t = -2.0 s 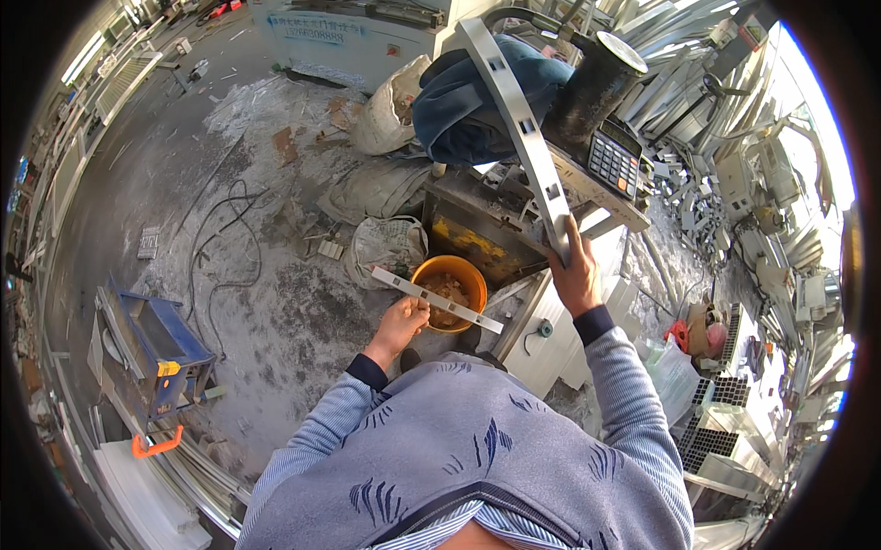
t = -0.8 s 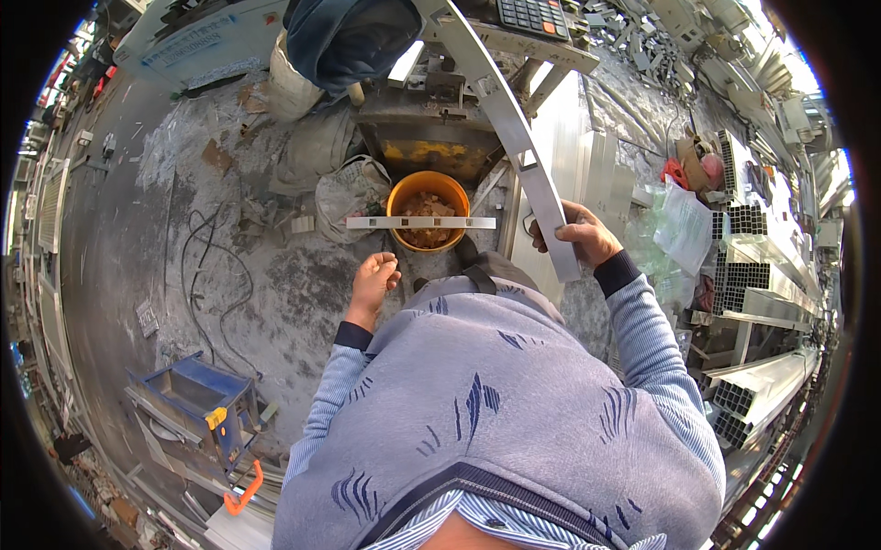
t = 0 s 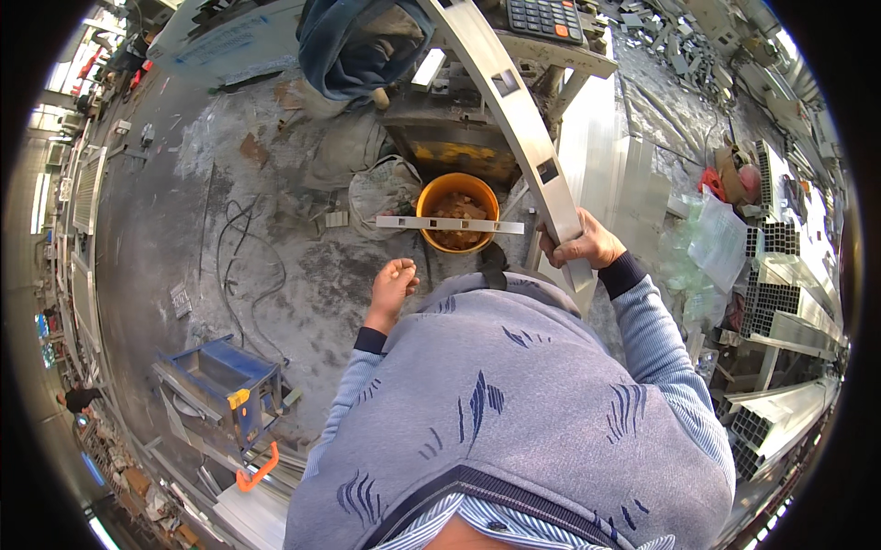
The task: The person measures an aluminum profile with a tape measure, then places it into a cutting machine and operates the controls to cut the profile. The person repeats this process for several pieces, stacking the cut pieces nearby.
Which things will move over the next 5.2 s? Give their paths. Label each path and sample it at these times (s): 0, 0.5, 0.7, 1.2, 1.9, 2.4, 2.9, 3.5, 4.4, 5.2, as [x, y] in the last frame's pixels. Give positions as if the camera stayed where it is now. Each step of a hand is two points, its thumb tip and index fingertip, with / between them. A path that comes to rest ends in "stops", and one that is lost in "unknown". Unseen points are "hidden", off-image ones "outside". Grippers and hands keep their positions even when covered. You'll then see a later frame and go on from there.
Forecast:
aluminum profile with square holes: [527, 131] [379, 151] [339, 215] [415, 262] [458, 233] [460, 222] [462, 217] [463, 206] stops
left hand: [411, 269]/[412, 264] [365, 271]/[349, 259] [330, 280]/[303, 257] [363, 329]/[352, 316] [427, 318]/[413, 306] [445, 324]/[432, 315] [461, 319]/[441, 307] [464, 316]/[441, 300] [464, 315]/[445, 308] [457, 318]/[445, 304]
right hand: [557, 258]/[543, 230] [491, 236]/[468, 205] [475, 243]/[452, 215] [480, 212]/[465, 195] [479, 200]/[474, 198] [472, 177]/[464, 175] [471, 168]/[462, 164] [464, 168]/[462, 145] [467, 164]/[461, 149] [472, 162]/[468, 151]

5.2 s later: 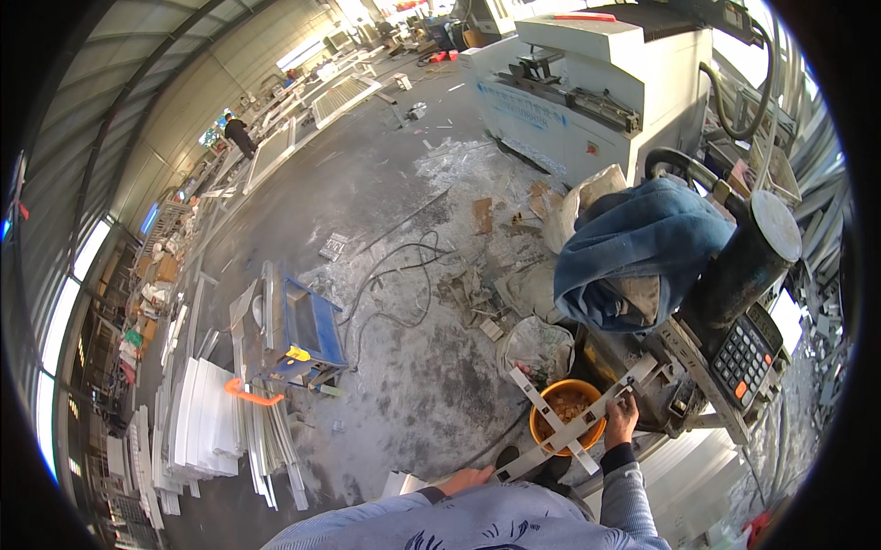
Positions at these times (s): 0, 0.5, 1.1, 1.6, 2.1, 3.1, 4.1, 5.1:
aluminum profile with square holes: [578, 425] [580, 422] [581, 420] [580, 423] [585, 419] [594, 408] stops
left hand: [487, 486]/[491, 470] [488, 484]/[491, 469] [487, 480]/[490, 465] [487, 480]/[493, 465] [530, 471]/[521, 451] [540, 463]/[539, 448] [544, 463]/[544, 449] [546, 459]/[547, 449]
right hand: [610, 402]/[616, 390] [610, 402]/[617, 390] [612, 401]/[621, 390] [612, 404]/[620, 393] [612, 431]/[623, 417] [673, 420]/[683, 407] [635, 463]/[647, 445] [613, 381]/[612, 380]

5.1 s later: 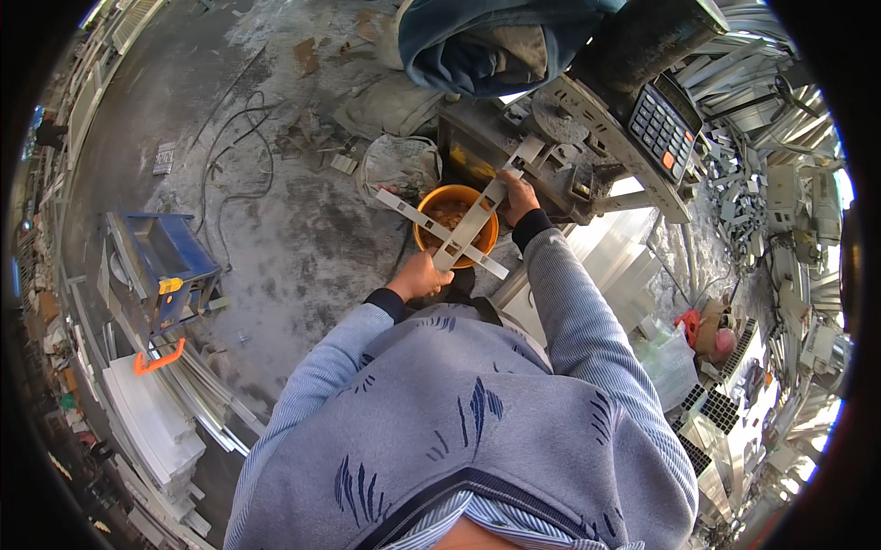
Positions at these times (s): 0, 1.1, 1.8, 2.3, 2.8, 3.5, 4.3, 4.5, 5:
aluminum profile with square holes: [486, 205] [483, 208] [490, 209] [489, 213] [494, 215] [489, 211] [484, 221] [438, 246] [404, 251]
left hand: [452, 275]/[448, 264] [448, 279]/[445, 271] [455, 284]/[449, 274] [449, 289]/[442, 277] [455, 290]/[447, 276] [456, 289]/[452, 277] [422, 325]/[422, 307] [385, 366]/[380, 354] [355, 369]/[358, 347]
right hand: [496, 174]/[494, 174] [496, 162]/[495, 169] [501, 169]/[498, 176] [502, 169]/[498, 177] [503, 174]/[499, 179] [500, 168]/[497, 176] [468, 207]/[469, 208] [411, 257]/[413, 257] [373, 332]/[354, 275]

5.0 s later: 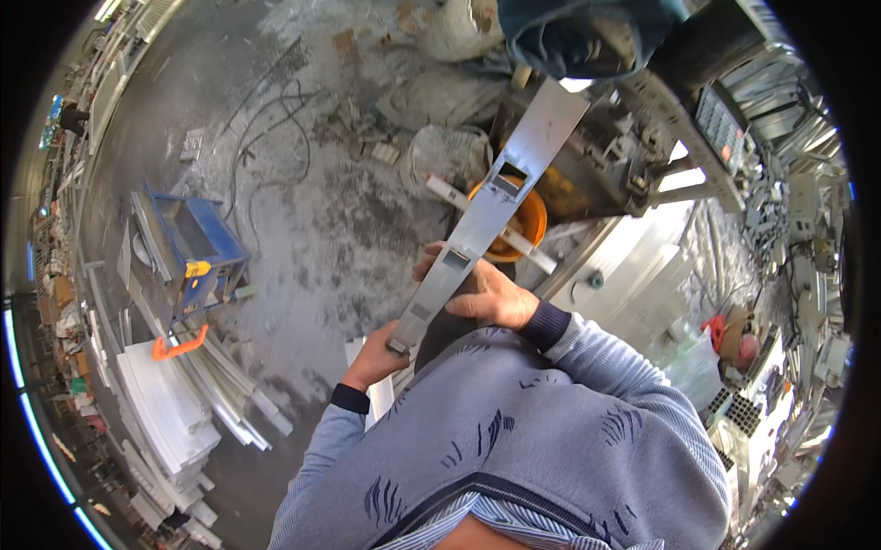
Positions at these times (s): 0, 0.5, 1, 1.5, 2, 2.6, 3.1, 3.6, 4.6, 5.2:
aluminum profile with square holes: [476, 231] [606, 58] [616, 125] [561, 268] [513, 212] [491, 204] [490, 208] [497, 210] [488, 209] [488, 209]
plain aluminum profile: hidden hidden hidden hidden [384, 384] [384, 384] [384, 384] [384, 384] [385, 387] [393, 402]
left hand: [410, 357]/[413, 334] [459, 259]/[455, 231] [438, 253]/[440, 244] [427, 289]/[428, 285] [446, 352]/[444, 349] [482, 364]/[477, 365] [482, 366]/[477, 366] [483, 362]/[478, 364] [393, 346]/[391, 343] [369, 387]/[366, 385]
right hand: [453, 311]/[429, 251] [581, 102]/[613, 90] [605, 226]/[626, 215] [586, 331]/[597, 307] [535, 241]/[538, 226] [515, 227]/[518, 210] [516, 218]/[512, 213] [527, 213]/[526, 212] [548, 284]/[540, 272] [538, 285]/[534, 276]

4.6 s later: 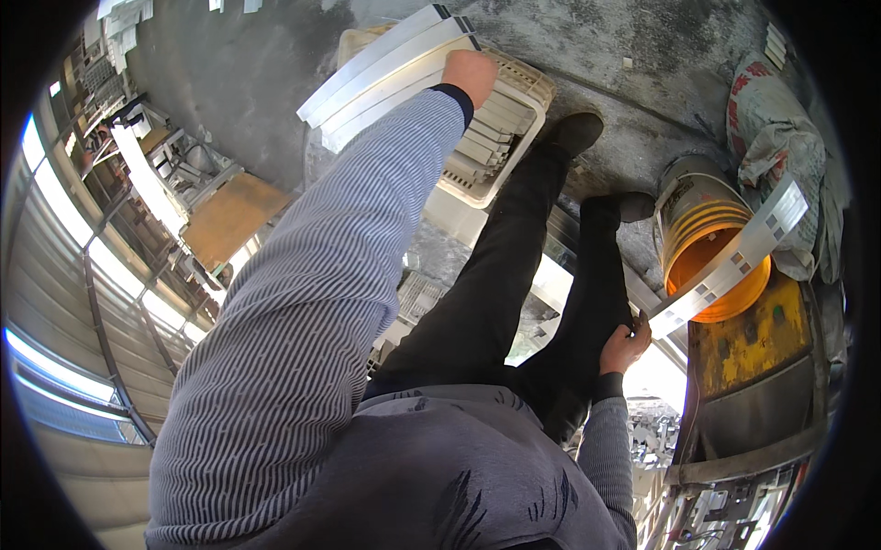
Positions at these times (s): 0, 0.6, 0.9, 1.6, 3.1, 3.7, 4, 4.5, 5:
plain aluminum profile: [396, 94] [371, 169] [316, 152] hidden [688, 439] [692, 394] [704, 366] [712, 370] [715, 385]
left hand: [475, 80]/[479, 74] [369, 130]/[368, 119] [170, 64]/[186, 53] unknown
right hand: [626, 330]/[641, 311] [625, 315]/[636, 301] [628, 293]/[636, 270] unknown

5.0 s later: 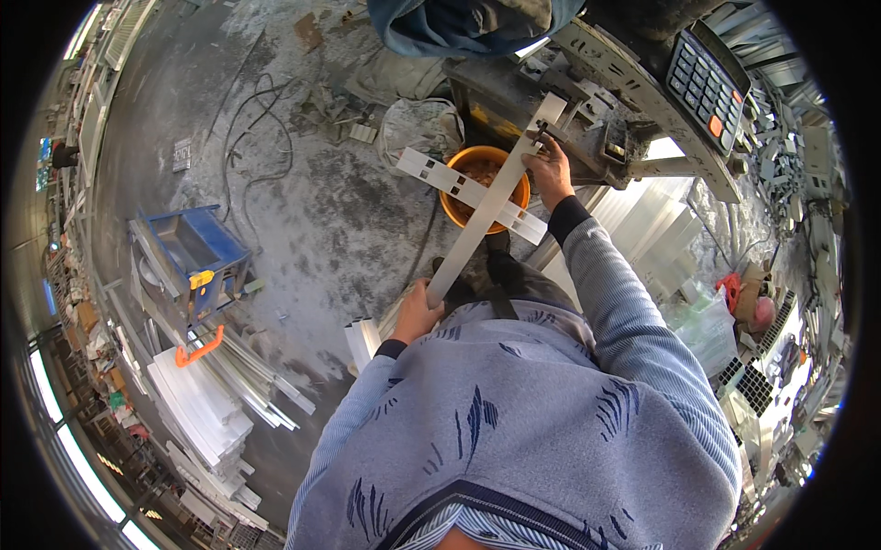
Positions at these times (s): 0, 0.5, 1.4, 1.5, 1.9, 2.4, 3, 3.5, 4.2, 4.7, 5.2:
plain aluminum profile: [497, 197] [493, 200] [492, 202] [492, 203] [498, 204] [496, 206] [511, 180] [525, 151] [529, 142] [526, 141] [516, 141]
left hand: [441, 304]/[428, 281] [435, 312]/[418, 283] [431, 315]/[415, 293] [433, 315]/[418, 293] [439, 312]/[424, 288] [441, 315]/[425, 288] [471, 260]/[455, 238] [531, 169]/[512, 152] [539, 155]/[521, 138] [536, 156]/[519, 137] [514, 169]/[499, 148]
right hand: [524, 156]/[527, 134] [525, 159]/[528, 140] [527, 161]/[532, 140] [529, 162]/[533, 142] [539, 204]/[545, 179] [497, 195]/[491, 189] [592, 199]/[598, 191] [688, 164]/[681, 160] [683, 174]/[683, 166] [674, 167]/[675, 157] [639, 164]/[636, 157]

